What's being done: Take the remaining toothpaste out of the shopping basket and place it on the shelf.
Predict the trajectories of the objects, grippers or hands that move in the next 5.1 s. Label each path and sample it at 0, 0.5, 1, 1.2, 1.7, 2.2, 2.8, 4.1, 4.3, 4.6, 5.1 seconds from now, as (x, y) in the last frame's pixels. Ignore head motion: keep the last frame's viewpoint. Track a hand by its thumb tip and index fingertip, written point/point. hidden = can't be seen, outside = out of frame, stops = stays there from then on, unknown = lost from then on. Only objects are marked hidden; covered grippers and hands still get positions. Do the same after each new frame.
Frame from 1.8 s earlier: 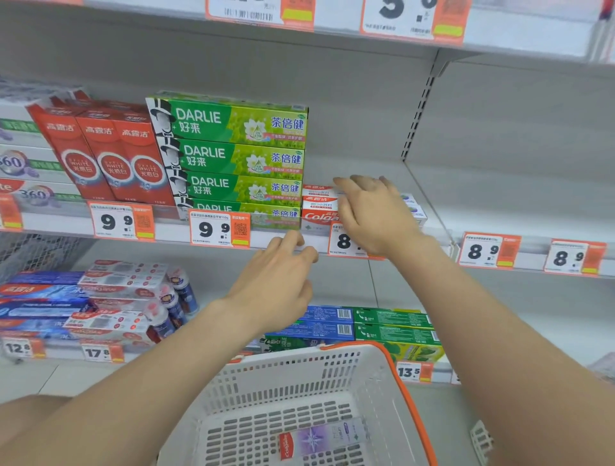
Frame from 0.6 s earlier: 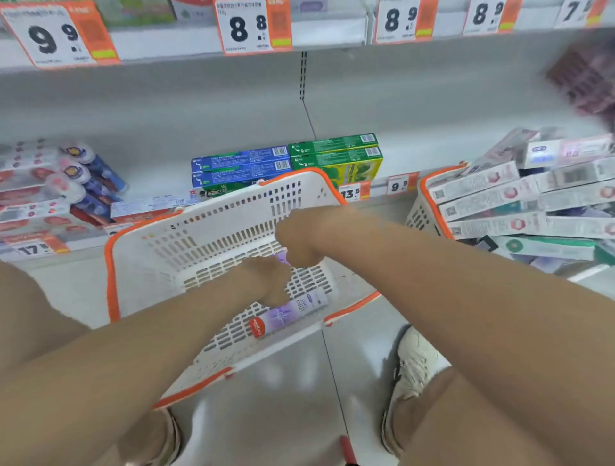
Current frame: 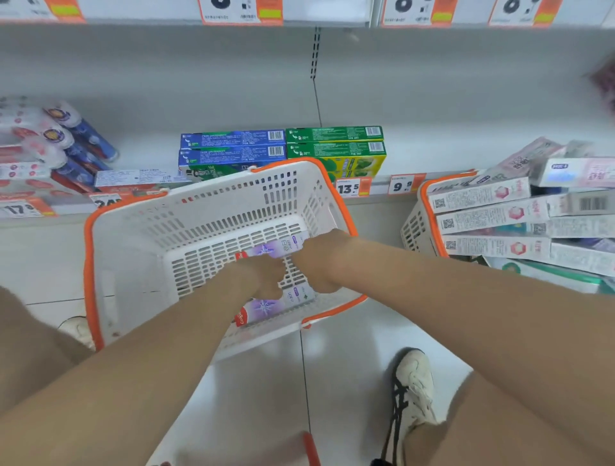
purple and white Colgate toothpaste box: (276, 306) (289, 301) (281, 324) (282, 326) (295, 279) (289, 289) (238, 253) outside outside outside outside
purple and white Colgate toothpaste box: (273, 249) (273, 249) (273, 249) (273, 249) (285, 257) (284, 260) (224, 225) (199, 22) (217, 26) (235, 44) (237, 52)
left hand: (274, 289)/(274, 280) (285, 316)/(275, 303) (267, 338)/(265, 310) (268, 334)/(262, 318) (278, 280)/(268, 271) (271, 305)/(270, 257) (218, 228)/(235, 236) (177, 22)/(170, 12) (194, 26)/(188, 8) (210, 35)/(206, 6) (214, 39)/outside
right hand: (320, 267)/(310, 267) (327, 296)/(319, 292) (311, 320)/(312, 325) (307, 308)/(306, 309) (315, 281)/(311, 277) (313, 280)/(310, 276) (254, 259)/(253, 214) outside outside outside outside

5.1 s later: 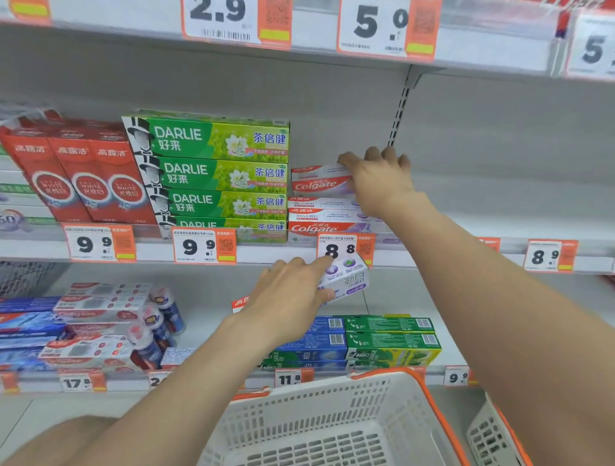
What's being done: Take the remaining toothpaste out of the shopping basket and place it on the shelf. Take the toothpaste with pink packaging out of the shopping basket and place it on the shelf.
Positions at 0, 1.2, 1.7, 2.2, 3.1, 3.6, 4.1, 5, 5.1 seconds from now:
purple and white Colgate toothpaste box: (332, 280) (370, 209) (353, 205) (349, 204) (348, 203) (349, 197) hidden hidden hidden
white shopping basket with orange handles: (332, 434) (332, 434) (332, 434) (332, 434) (332, 434) outside outside outside outside
left hand: (331, 286)/(328, 254) (303, 232)/(297, 192) (299, 246)/(294, 192) (299, 255)/(294, 211) (305, 268)/(292, 224) (262, 450)/(250, 413) unknown
right hand: (362, 192)/(348, 162) (431, 191)/(431, 196) (391, 216)/(416, 193) (396, 223)/(413, 193) (408, 223)/(415, 198) (383, 403)/(382, 368) outside/(456, 432) outside/(172, 451) outside

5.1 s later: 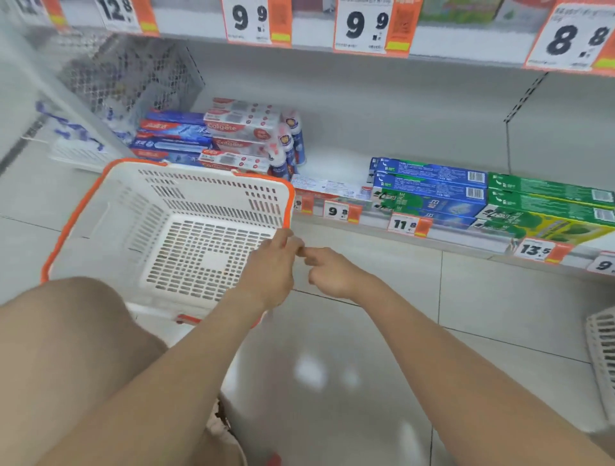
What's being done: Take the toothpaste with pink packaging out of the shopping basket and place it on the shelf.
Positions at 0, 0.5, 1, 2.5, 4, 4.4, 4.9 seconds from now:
white shopping basket with orange handles: (183, 245) (434, 215) stops
white shopping basket with orange handles: (603, 360) (603, 360) outside outside outside stops
left hand: (281, 270)/(299, 246) (440, 303)/(449, 293) outside outside outside outside outside
right hand: (316, 278)/(295, 259) (519, 335)/(508, 326) outside outside outside outside outside

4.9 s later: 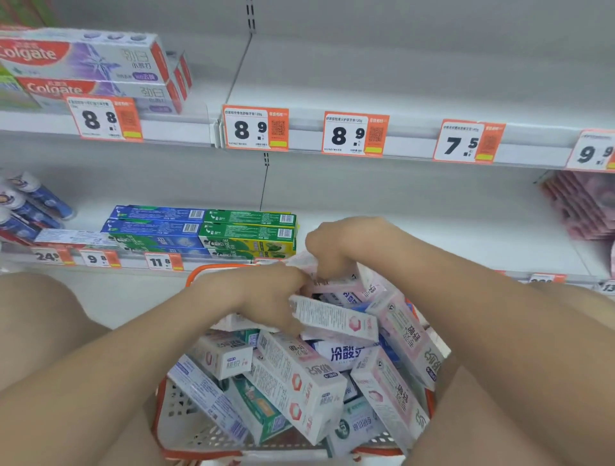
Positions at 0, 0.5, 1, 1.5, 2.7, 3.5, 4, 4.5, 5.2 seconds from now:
pink and white toothpaste box: (332, 279) (316, 206) (282, 69) (265, 76) (272, 91) (260, 80) (267, 90) stops
pink and white toothpaste box: (331, 320) (280, 253) (224, 159) (249, 109) outside (255, 50) (267, 61) stops
pink and white toothpaste box: (408, 334) (408, 334) (408, 334) (408, 334) hidden hidden (398, 349) (397, 339) (354, 207)
pink and white toothpaste box: (301, 380) (301, 380) (301, 380) (301, 380) (301, 380) (301, 380) (301, 380) (303, 404) (296, 237)
left hand: (301, 332)/(306, 303) (259, 219)/(254, 206) (227, 118)/(219, 117) (222, 48)/(214, 47) (231, 66)/(212, 37) (235, 68)/(224, 56) (332, 322)/(334, 309) (292, 379)/(340, 372) (294, 187)/(312, 185)
right hand: (320, 268)/(331, 264) (326, 193)/(324, 192) (313, 83)/(297, 50) (242, 81)/outside outside (294, 87)/(288, 93) (382, 342)/(364, 294) (368, 331)/(355, 289) (352, 147)/(366, 171)

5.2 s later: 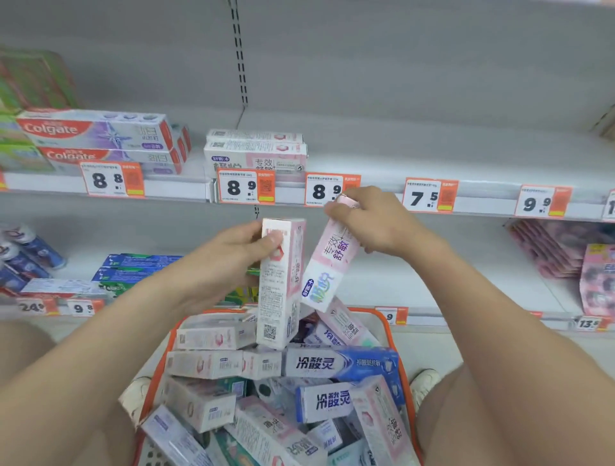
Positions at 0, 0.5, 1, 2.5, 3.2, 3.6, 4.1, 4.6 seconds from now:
pink and white toothpaste box: (332, 254) (312, 191) (275, 96) (260, 123) (260, 123) (257, 123) (261, 125) (261, 125)
pink and white toothpaste box: (280, 282) (240, 229) (202, 181) (358, 145) (346, 161) (363, 159) (371, 166) (344, 163)
left hand: (278, 238)/(294, 236) (233, 178)/(255, 184) (215, 130)/(226, 130) (229, 171)/(232, 147) (236, 134)/(215, 131) (239, 132)/(221, 131) (241, 134)/(226, 120) (309, 322)/(308, 320)
right hand: (328, 203)/(341, 222) (329, 142)/(337, 155) (296, 83)/(312, 80) (393, 131)/(386, 120) (333, 131)/(330, 133) (310, 132)/(287, 122) (324, 132)/(317, 123) (342, 308)/(344, 314)

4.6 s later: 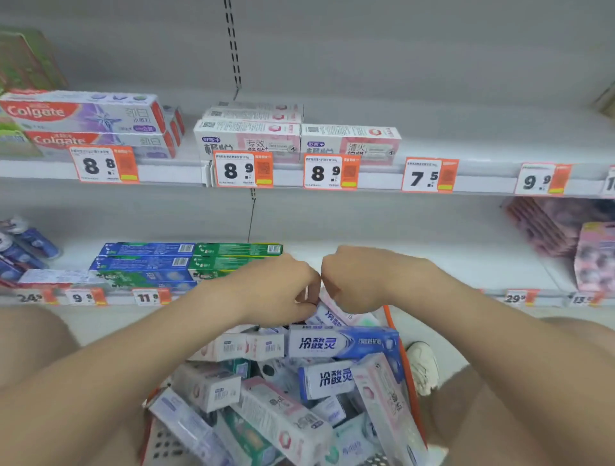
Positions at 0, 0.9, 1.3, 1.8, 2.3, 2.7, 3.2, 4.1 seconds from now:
pink and white toothpaste box: (389, 410) (362, 334) (348, 250) (321, 193) (269, 71) (255, 88) (257, 99) (257, 99)
pink and white toothpaste box: (282, 421) (300, 407) (286, 274) (235, 209) (222, 195) (224, 192) (228, 177) (352, 110)
left hand: (311, 303)/(310, 301) (316, 431)/(334, 389) (292, 227)/(305, 239) (247, 155)/(231, 159) (262, 150)/(250, 153) (258, 151)/(248, 155) (249, 120)/(256, 149) (262, 150)/(251, 112)
right hand: (343, 288)/(346, 294) (340, 303)/(352, 287) (347, 205)/(353, 213) (357, 128)/(354, 152) (284, 44)/(300, 42) (267, 65)/(274, 61) (270, 79)/(240, 78) (387, 110)/(392, 93)

